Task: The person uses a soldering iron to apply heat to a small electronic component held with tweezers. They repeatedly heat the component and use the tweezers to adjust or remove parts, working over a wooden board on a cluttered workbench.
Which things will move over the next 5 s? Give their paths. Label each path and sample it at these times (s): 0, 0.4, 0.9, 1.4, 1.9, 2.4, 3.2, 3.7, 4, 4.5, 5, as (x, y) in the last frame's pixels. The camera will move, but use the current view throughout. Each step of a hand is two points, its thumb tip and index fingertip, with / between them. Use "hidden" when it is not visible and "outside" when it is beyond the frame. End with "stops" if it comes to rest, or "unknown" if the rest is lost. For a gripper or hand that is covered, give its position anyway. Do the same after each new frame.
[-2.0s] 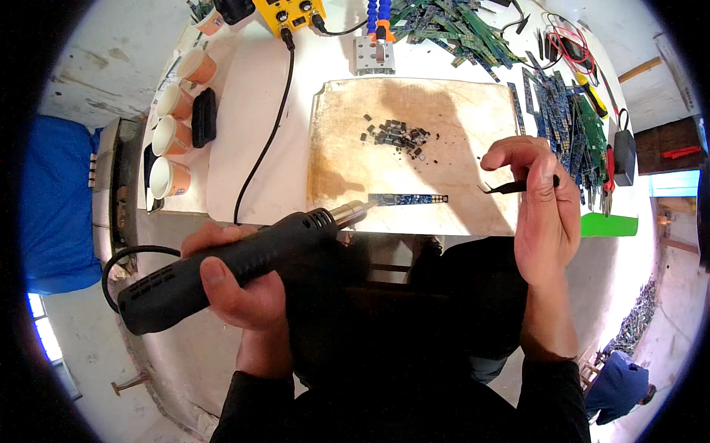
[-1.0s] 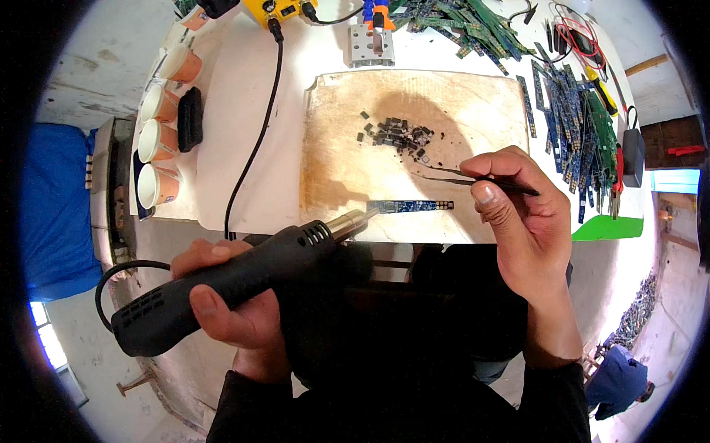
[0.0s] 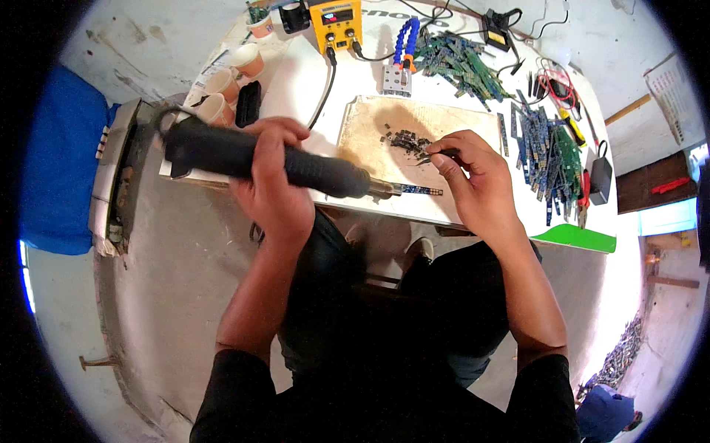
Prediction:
black hot air gun: (283, 164) (281, 150) (284, 150) stops
black curved tweezers: (442, 154) (430, 161) (420, 163) (418, 165) (413, 168) stops
left hand: (261, 135)/(283, 137) (291, 127)/(297, 131) (294, 126)/(302, 126) (303, 128)/(306, 126) stops
right hand: (440, 159)/(437, 150) (431, 165)/(433, 152) (425, 166)/(424, 156) (420, 172)/(419, 161) (419, 175)/(417, 165) stops

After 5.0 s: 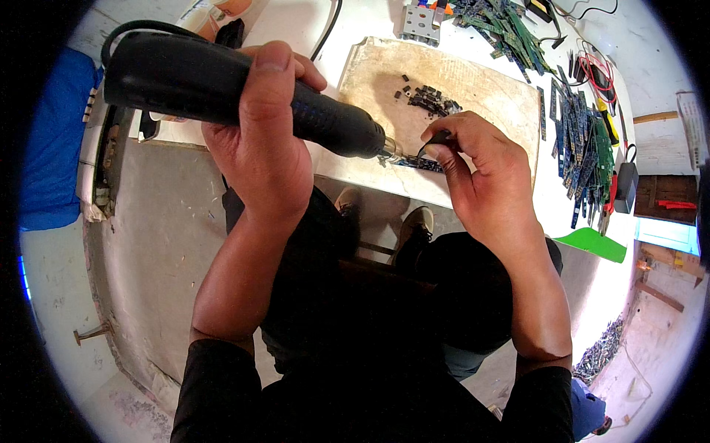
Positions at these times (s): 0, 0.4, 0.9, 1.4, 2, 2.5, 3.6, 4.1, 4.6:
black curved tweezers: (434, 140) (434, 140) (434, 139) (434, 139) (434, 139) (434, 138) (439, 136) (443, 132) (450, 129)
left hand: (279, 61)/(283, 59) (263, 59)/(287, 68) (277, 60)/(285, 56) (277, 60)/(285, 56) (275, 60)/(286, 60) (274, 59)/(283, 60) (263, 62)/(271, 60) (258, 64)/(269, 61) (249, 59)/(269, 71)

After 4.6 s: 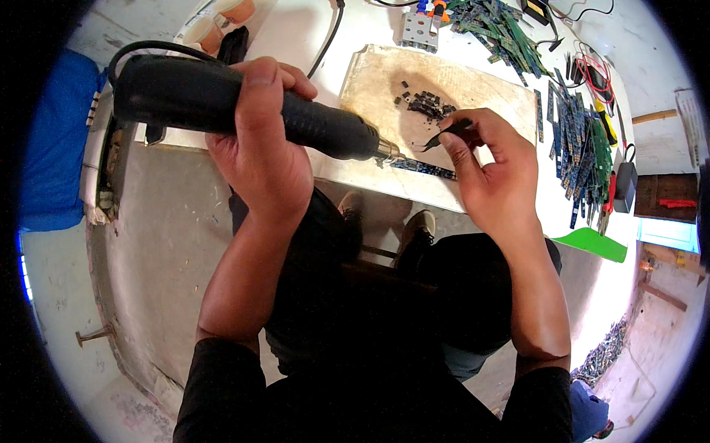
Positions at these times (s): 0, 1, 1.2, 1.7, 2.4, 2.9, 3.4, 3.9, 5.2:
black curved tweezers: (447, 133) (432, 148) (430, 149) (428, 153) (430, 150) (430, 149) (444, 135) (458, 121) (433, 150)
left hand: (257, 70)/(276, 81) (266, 75)/(278, 76) (265, 74)/(279, 77) (269, 75)/(278, 79) stops
right hand: (449, 141)/(452, 125) (438, 157)/(434, 142) (435, 157)/(431, 143) stops

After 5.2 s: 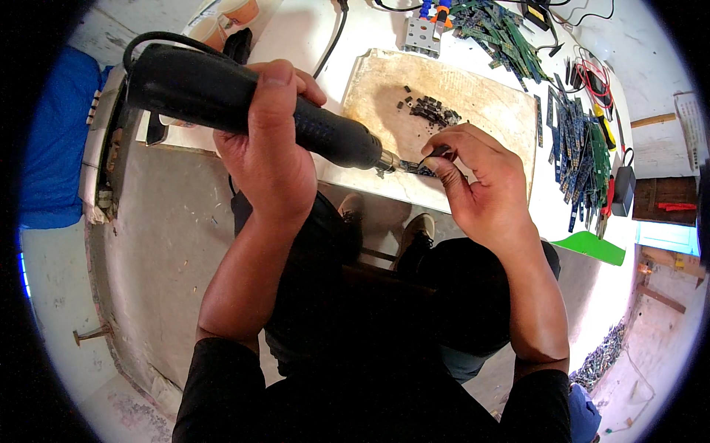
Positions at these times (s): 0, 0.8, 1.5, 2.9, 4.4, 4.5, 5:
black hot air gun: (261, 110) (275, 107) (280, 105) (285, 104) stops
black curved tweezers: (435, 154) (451, 150) (449, 151) (448, 158) hidden (450, 153) (451, 153)
left hand: (281, 73)/(291, 78) (292, 73)/(310, 73) (302, 73)/(316, 75) (309, 68)/(325, 74) stops
right hand: (441, 161)/(436, 150) (455, 159)/(455, 142) (453, 164)/(451, 148) (452, 165)/(450, 156) unknown

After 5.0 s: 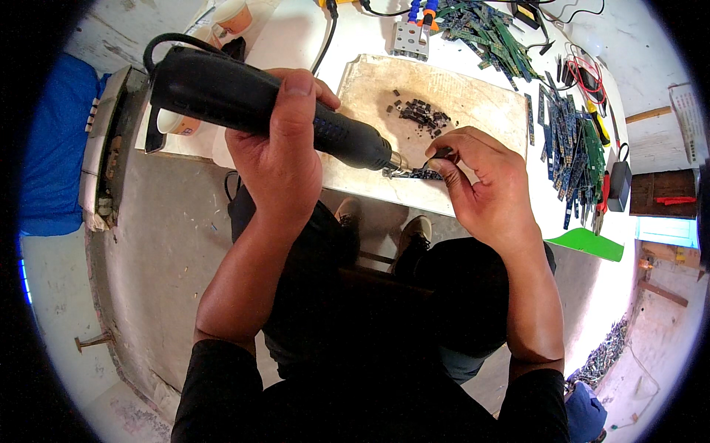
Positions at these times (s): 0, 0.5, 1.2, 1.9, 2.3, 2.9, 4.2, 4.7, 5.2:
black hot air gun: (276, 112) (264, 118) (263, 118) (268, 116) stops
black curved tweezers: (439, 154) (467, 122) (439, 158) (439, 158) (442, 155) (445, 153) (438, 157) stops
left hand: (297, 80)/(312, 81) (276, 82)/(288, 85) (281, 86)/(289, 89) (288, 86)/(298, 87) (287, 88)/(298, 86) (291, 78)/(303, 83) (282, 83)/(295, 88) stops
right hand: (442, 165)/(439, 151) (470, 127)/(475, 117) (442, 168)/(439, 154) (441, 169)/(439, 158) (444, 163)/(443, 150) (445, 165)/(444, 147) (439, 168)/(437, 153) stops

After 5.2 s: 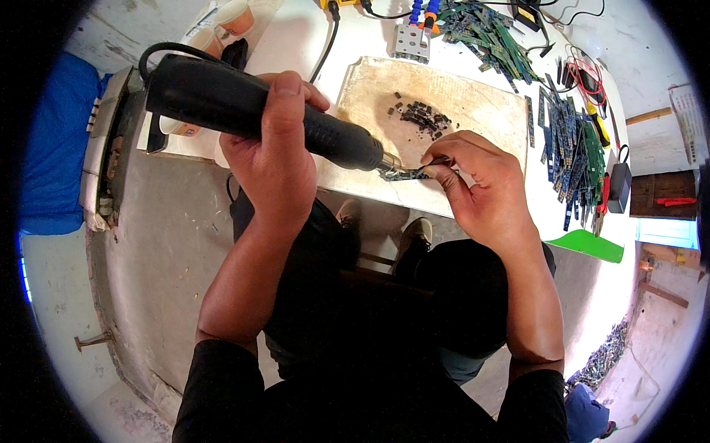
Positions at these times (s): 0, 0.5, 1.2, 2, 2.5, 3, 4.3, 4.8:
black hot air gun: (271, 115) (277, 118) (309, 120) (314, 121) (313, 121) (315, 120) (307, 119) (307, 120)
black curved tweezers: (436, 162) (460, 127) (474, 158) (468, 158) (467, 158) (468, 158) (461, 156) (461, 156)
left hand: (287, 82)/(301, 86) (287, 81)/(302, 86) (327, 88)/(334, 89) (337, 97)/(343, 96) (335, 96)/(340, 96) (338, 93)/(343, 93) (328, 93)/(334, 96) (326, 89)/(334, 92)
right hand: (438, 169)/(435, 159) (463, 136)/(464, 125) (475, 166)/(476, 152) (469, 167)/(469, 154) (468, 167)/(468, 155) (468, 167)/(468, 154) (465, 166)/(460, 153) (465, 164)/(462, 151)

